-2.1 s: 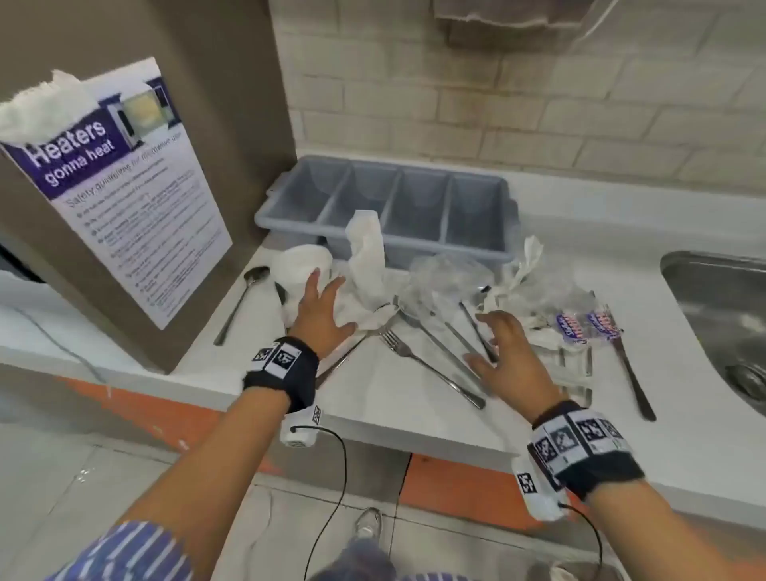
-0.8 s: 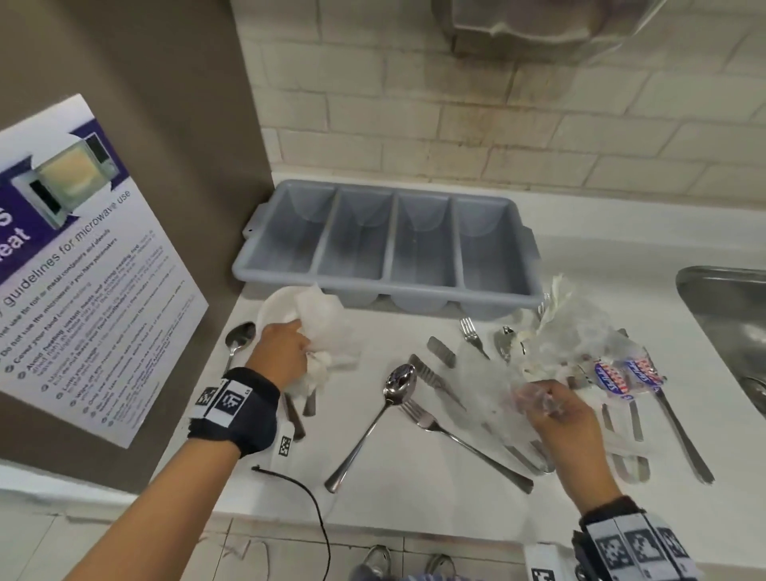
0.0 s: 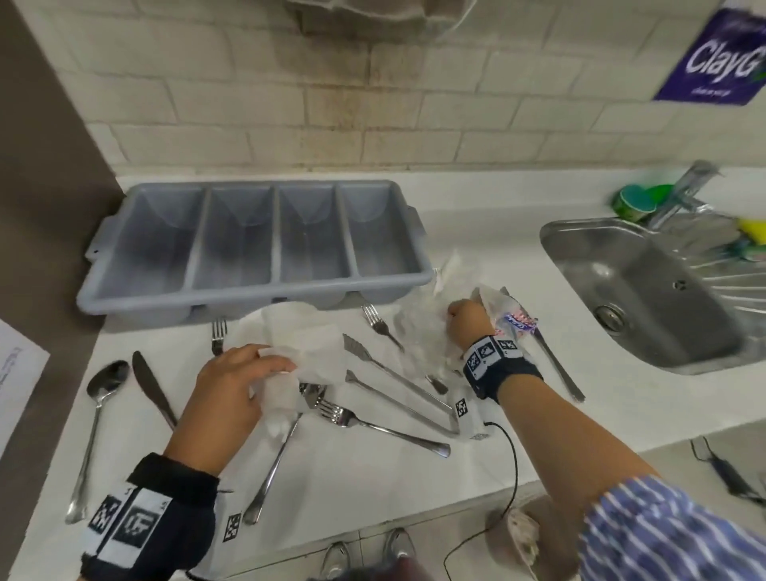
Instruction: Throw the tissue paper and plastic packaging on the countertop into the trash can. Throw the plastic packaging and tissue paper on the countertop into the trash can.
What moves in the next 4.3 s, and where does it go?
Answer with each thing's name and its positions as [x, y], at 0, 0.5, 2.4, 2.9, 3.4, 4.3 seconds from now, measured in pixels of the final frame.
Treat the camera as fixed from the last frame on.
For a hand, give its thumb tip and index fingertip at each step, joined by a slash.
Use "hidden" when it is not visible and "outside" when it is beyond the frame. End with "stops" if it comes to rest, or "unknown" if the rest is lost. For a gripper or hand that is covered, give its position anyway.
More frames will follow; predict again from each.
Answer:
crumpled white tissue: [299, 357] [495, 362] hidden hidden hidden hidden
white paper bowl: [257, 335] [431, 316] hidden hidden hidden hidden
clear plastic bag: [425, 326] [698, 367] [527, 532] stops
printed plastic wrapper: [518, 320] [518, 320] [518, 320] [518, 320] [518, 320] [589, 295]
long torn white tissue: [452, 281] [452, 281] [452, 281] [452, 281] [452, 281] [531, 305]
left hand: [261, 399]/[299, 360] [426, 384]/[489, 366] unknown
right hand: [455, 316]/[449, 318] [758, 384]/outside unknown

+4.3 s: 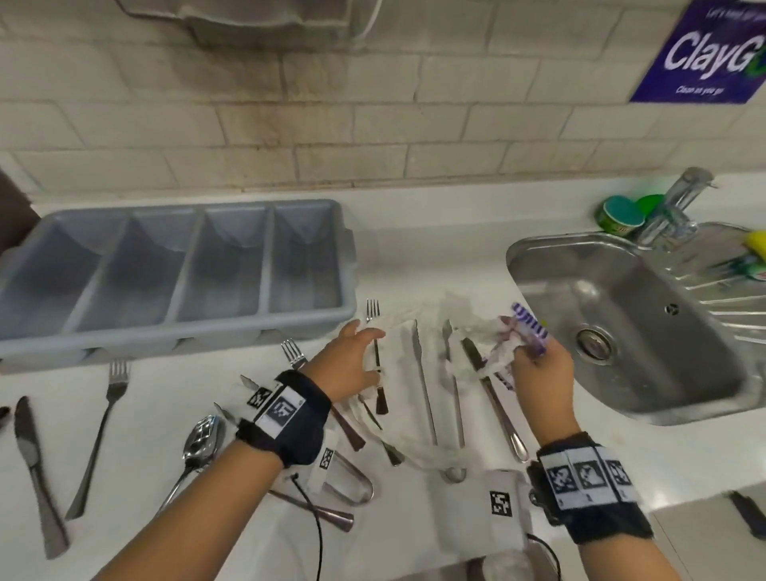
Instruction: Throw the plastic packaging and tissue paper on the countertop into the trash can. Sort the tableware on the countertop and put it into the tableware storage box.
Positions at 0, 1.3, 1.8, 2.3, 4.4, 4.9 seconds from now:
printed plastic wrapper: [522, 339] hidden [728, 568] outside outside hidden
long torn white tissue: [461, 347] [516, 458] [599, 531] outside outside hidden
left hand: [379, 375]/[385, 333] [407, 454]/[408, 437] [426, 473]/[446, 446] outside unknown

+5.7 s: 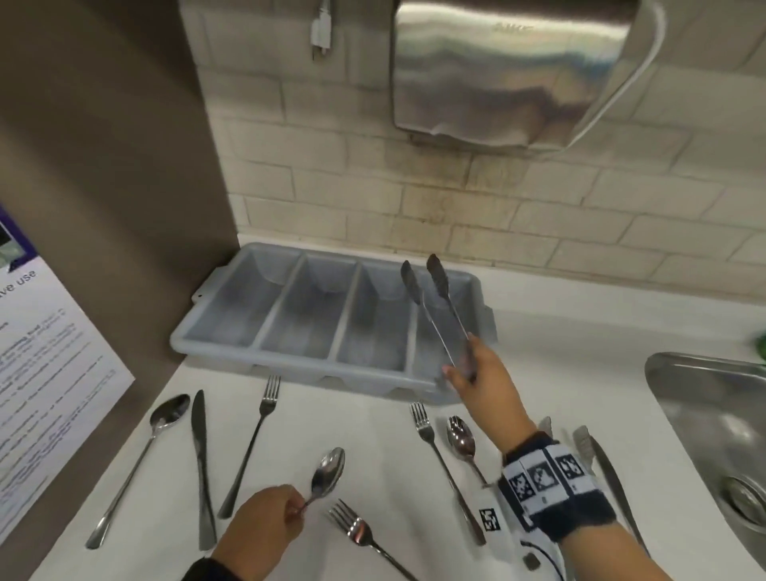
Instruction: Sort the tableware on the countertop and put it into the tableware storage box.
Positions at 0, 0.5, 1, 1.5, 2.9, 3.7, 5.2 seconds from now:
metal tongs: [440, 314] [440, 323] [438, 332] stops
metal tongs: [566, 443] [566, 443] [575, 482] [577, 475] [438, 332] stops
metal spoon: [317, 485] [361, 311] [378, 325] stops
metal spoon: [472, 458] [472, 458] [472, 458] [480, 478] [408, 457] [384, 329] [380, 322]
metal fork: [499, 419] [499, 419] [499, 419] [499, 419] [499, 419] [515, 463] [320, 307]
metal fork: [448, 472] [448, 472] [448, 472] [448, 472] [448, 472] [448, 472] [198, 331]
left hand: [303, 516]/[306, 524] [340, 351]/[363, 323] [379, 347]/[381, 345] [498, 527]/[529, 512] [359, 461]/[370, 486] [378, 347]/[378, 345] [177, 389]/[204, 352]
right hand: [446, 367]/[457, 338] [438, 356]/[444, 342] [535, 548]/[569, 507] [563, 536]/[591, 515] [507, 443]/[522, 433] [540, 501]/[535, 493] [287, 334]/[288, 334]

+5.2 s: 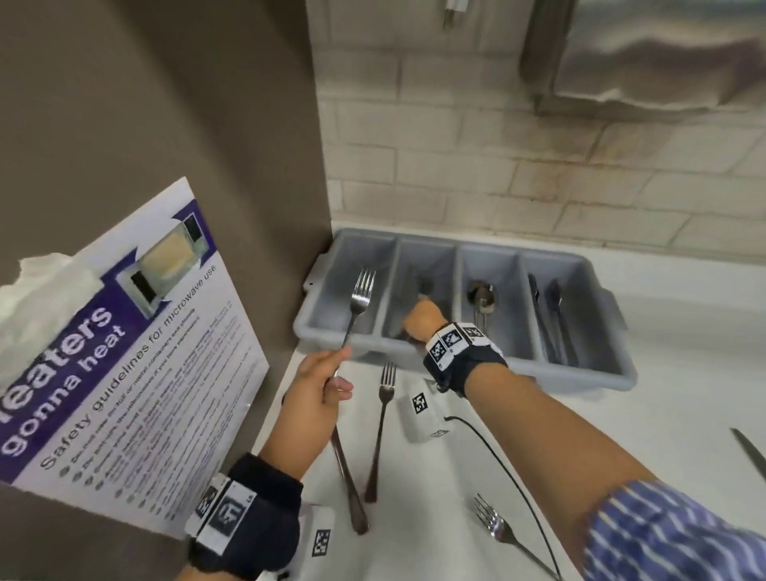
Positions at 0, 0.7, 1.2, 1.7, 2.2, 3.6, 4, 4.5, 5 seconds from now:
metal fork: [352, 321] [425, 305] [424, 307] [424, 307] [424, 307] [424, 307] [424, 307] [424, 307] hidden
metal fork: [517, 541] [512, 542] [487, 348] [417, 295] [422, 301] [422, 301] [422, 301] [422, 301] hidden
metal fork: [379, 431] [379, 431] [387, 410] [396, 432] [390, 392] [557, 371] [557, 371] [557, 371] hidden
metal table knife: [750, 452] [750, 452] [750, 452] [750, 452] [750, 452] outside [717, 463] [646, 494] [372, 292]
metal table knife: [346, 473] [346, 473] [346, 473] [346, 473] [382, 420] [358, 469] [358, 469] [380, 492] [313, 412]
left hand: [328, 378]/[353, 342] [430, 319]/[428, 314] [394, 455]/[381, 439] [375, 462]/[365, 452] [368, 424]/[364, 440] [497, 385]/[508, 370] [321, 481]/[354, 432] [342, 481]/[349, 475] [292, 451]/[299, 440]
right hand: [406, 322]/[403, 321] [530, 575]/[529, 544] [499, 375]/[501, 378] [413, 312]/[410, 310] [459, 350]/[441, 336] outside [737, 504]/[729, 509] [588, 480]/[574, 463] [359, 287]/[366, 282]

